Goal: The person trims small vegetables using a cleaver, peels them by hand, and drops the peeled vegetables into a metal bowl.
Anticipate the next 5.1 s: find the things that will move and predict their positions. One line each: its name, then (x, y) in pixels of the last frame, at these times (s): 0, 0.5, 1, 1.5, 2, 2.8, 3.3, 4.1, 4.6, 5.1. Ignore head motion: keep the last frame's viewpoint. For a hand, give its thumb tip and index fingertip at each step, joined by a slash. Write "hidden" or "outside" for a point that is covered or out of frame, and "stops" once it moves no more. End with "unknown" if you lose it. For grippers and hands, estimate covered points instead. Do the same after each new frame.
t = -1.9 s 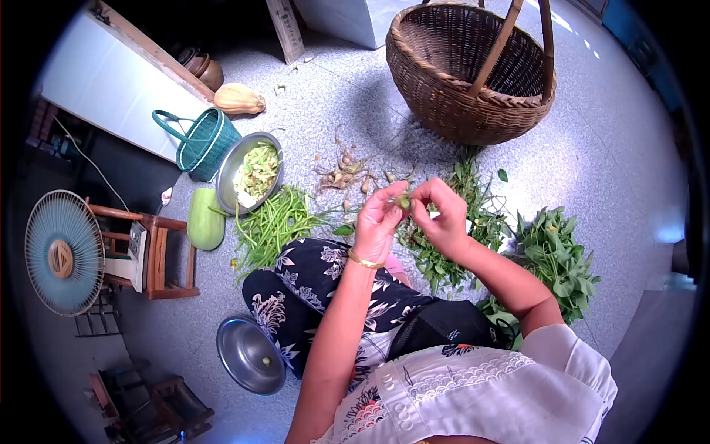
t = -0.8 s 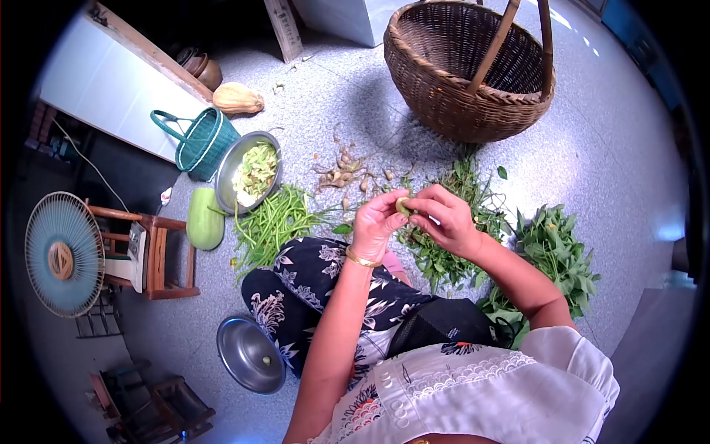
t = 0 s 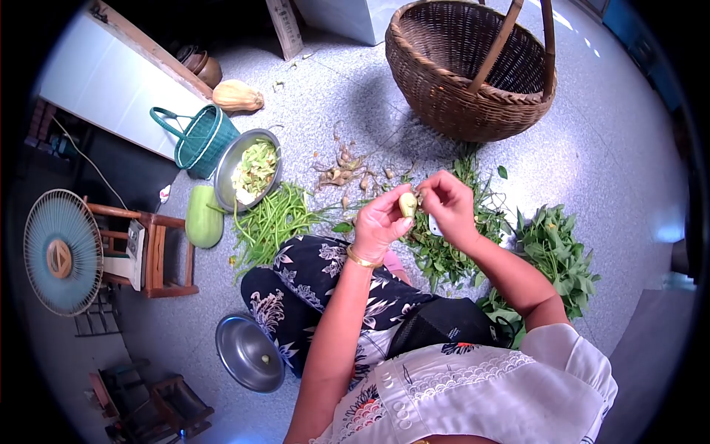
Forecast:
pale green shallot bulb: (407, 204) (406, 198) (402, 200) (402, 199) (366, 200) hidden hidden hidden (254, 349) (254, 349)
plump shallot bulb: hidden hidden hidden hidden hidden (358, 224) (384, 208) (396, 209) (385, 205) (382, 199)
steel cleaver with wooden handle: (437, 226) (437, 226) (437, 226) (437, 226) (437, 226) (437, 226) (437, 226) (437, 226) (450, 224) (457, 232)
left hand: (410, 221)/(405, 186) (410, 215)/(402, 180) (406, 217)/(400, 184) (404, 212)/(404, 185) (356, 186)/(361, 186) (234, 334)/(235, 329) (202, 244)/(199, 237) (395, 217)/(391, 213) (381, 200)/(381, 199) (376, 195)/(377, 192)
right hand: (425, 191)/(424, 192) (418, 203)/(418, 194) (419, 196)/(413, 197) (412, 186)/(417, 202) (400, 194)/(404, 203) (362, 252)/(358, 249) (380, 197)/(380, 201) (432, 210)/(434, 207) (467, 242)/(470, 232) (473, 254)/(480, 237)

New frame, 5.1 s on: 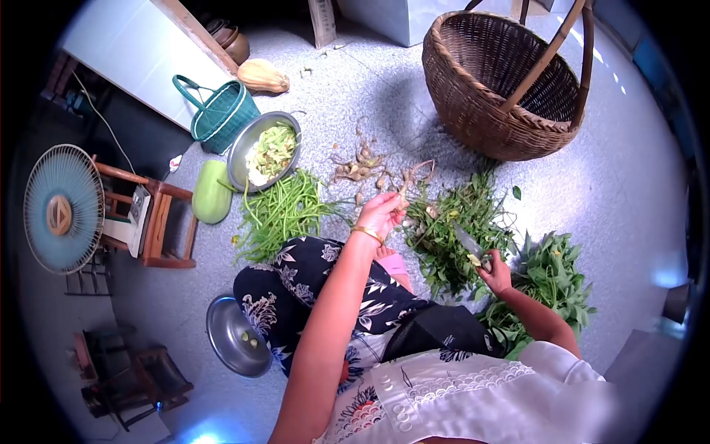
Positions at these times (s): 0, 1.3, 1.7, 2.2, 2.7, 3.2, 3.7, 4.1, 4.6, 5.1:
plump shallot bulb: (402, 202) (427, 226) (417, 204) (406, 193) (407, 192) (411, 192) (416, 194) (408, 193) (414, 195) (419, 197)
steel cleaver with wooden handle: (472, 245) (439, 222) (459, 220) (414, 217) (406, 217) (412, 217) (425, 219) (434, 217) (436, 212) (446, 220)
left hand: (397, 196)/(397, 193) (424, 228)/(424, 224) (411, 203)/(415, 193) (395, 196)/(400, 185) (392, 188)/(404, 188) (398, 190)/(411, 191) (411, 199)/(409, 195) (405, 196)/(400, 190) (415, 197)/(411, 193) (415, 201)/(412, 193)
right hand: (479, 269)/(488, 253) (448, 249)/(444, 232) (466, 240)/(466, 231) (432, 226)/(431, 206) (430, 225)/(427, 206) (435, 226)/(432, 206) (443, 231)/(441, 208) (447, 244)/(448, 219) (451, 242)/(451, 215) (456, 241)/(456, 228)

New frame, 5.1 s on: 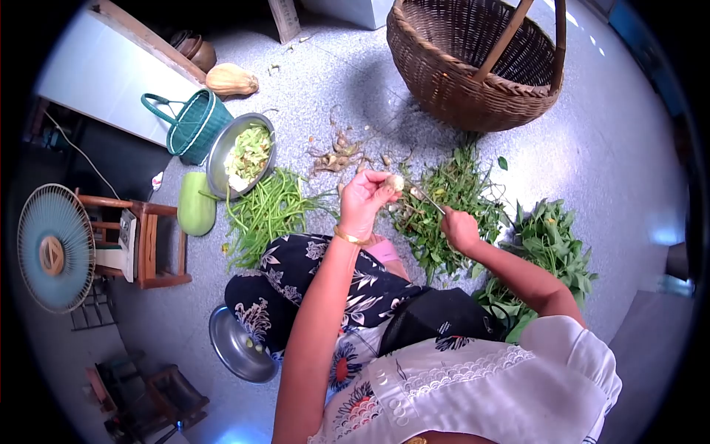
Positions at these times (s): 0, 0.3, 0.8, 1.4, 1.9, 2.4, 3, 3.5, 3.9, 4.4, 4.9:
steel cleaver with wooden handle: (429, 201) (441, 213) (428, 220) stops
left hand: (391, 187)/(387, 178) (377, 186)/(377, 167) (381, 187)/(379, 167) (384, 190)/(379, 163) (379, 189)/(377, 166) (390, 193)/(383, 171) stops
right hand: (444, 221)/(442, 208) (459, 223)/(457, 207) (410, 181)/(406, 177) (398, 187)/(396, 181) (408, 172)/(408, 176) (398, 176)/(397, 173) (399, 173)/(395, 173) (401, 175)/(401, 178) (400, 175)/(398, 178) (401, 176)/(402, 179) (397, 180)/(402, 184)

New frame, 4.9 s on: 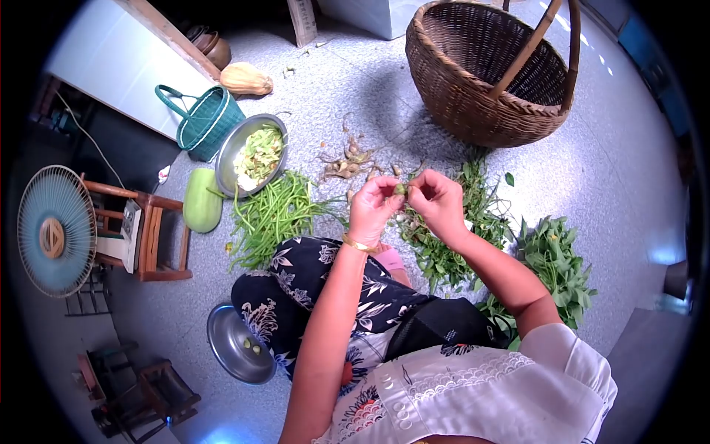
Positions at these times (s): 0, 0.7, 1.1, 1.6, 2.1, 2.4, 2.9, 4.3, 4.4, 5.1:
left hand: (400, 197)/(397, 182) (386, 191)/(391, 179) (387, 188)/(392, 175) (399, 195)/(398, 180) stops
right hand: (414, 190)/(418, 194) (419, 183)/(423, 188) (428, 194)/(426, 184) (406, 196)/(408, 193) (406, 199)/(413, 192) (408, 197)/(417, 191) (416, 192)/(419, 189) (406, 199)/(407, 187) (406, 199)/(407, 186) (419, 195)/(420, 191)

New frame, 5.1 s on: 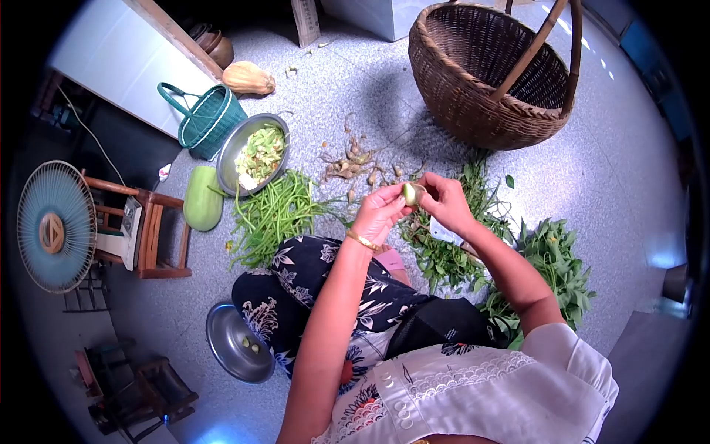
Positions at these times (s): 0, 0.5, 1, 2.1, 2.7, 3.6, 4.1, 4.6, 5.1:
plump shallot bulb: (409, 194) (404, 194) (403, 198) (401, 195) (203, 268) hidden hidden hidden hidden
small shallot bulb: (351, 194) (351, 194) (351, 194) (351, 194) (351, 194) (332, 182) (340, 177) (449, 172) (462, 180)
left hand: (404, 196)/(408, 185) (404, 194)/(405, 190) (399, 191)/(404, 188) (393, 189)/(400, 182) (193, 263)/(194, 255) (229, 317)/(228, 315) (289, 190)/(291, 176) (422, 199)/(413, 202) (419, 195)/(427, 200)
right hand: (420, 195)/(422, 192) (412, 196)/(420, 196) (430, 195)/(433, 189) (414, 195)/(416, 187) (445, 229)/(443, 220) (357, 199)/(354, 195) (372, 207)/(373, 206) (452, 213)/(451, 213) (469, 248)/(472, 241)

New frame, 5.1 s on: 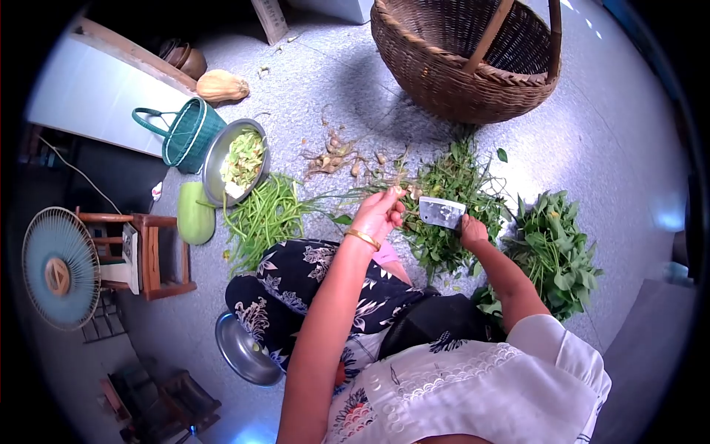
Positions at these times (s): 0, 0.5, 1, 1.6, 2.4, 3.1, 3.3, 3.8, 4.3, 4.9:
small shallot bulb: (396, 192) (395, 204) (395, 208) (397, 211) (372, 202) (373, 213) (378, 214) (379, 211) (389, 211) (385, 217)
steel cleaver with wooden handle: (445, 214) (462, 206) (410, 221) (410, 223) (453, 181) (404, 208) (412, 195) (446, 208) (438, 228) (438, 228)
left hand: (393, 188)/(404, 192) (397, 193)/(401, 195) (407, 205)/(406, 196) (411, 212)/(411, 201) (385, 188)/(381, 179) (385, 199)/(389, 186) (393, 200)/(394, 189) (394, 196)/(392, 183) (398, 200)/(396, 182) (397, 207)/(397, 188)
right hand: (464, 231)/(467, 222) (464, 224)/(465, 211) (431, 222)/(426, 204) (433, 226)/(427, 205) (455, 208)/(455, 203) (420, 214)/(416, 193) (425, 207)/(422, 189) (458, 216)/(460, 207) (407, 194)/(406, 192) (406, 196)/(406, 200)

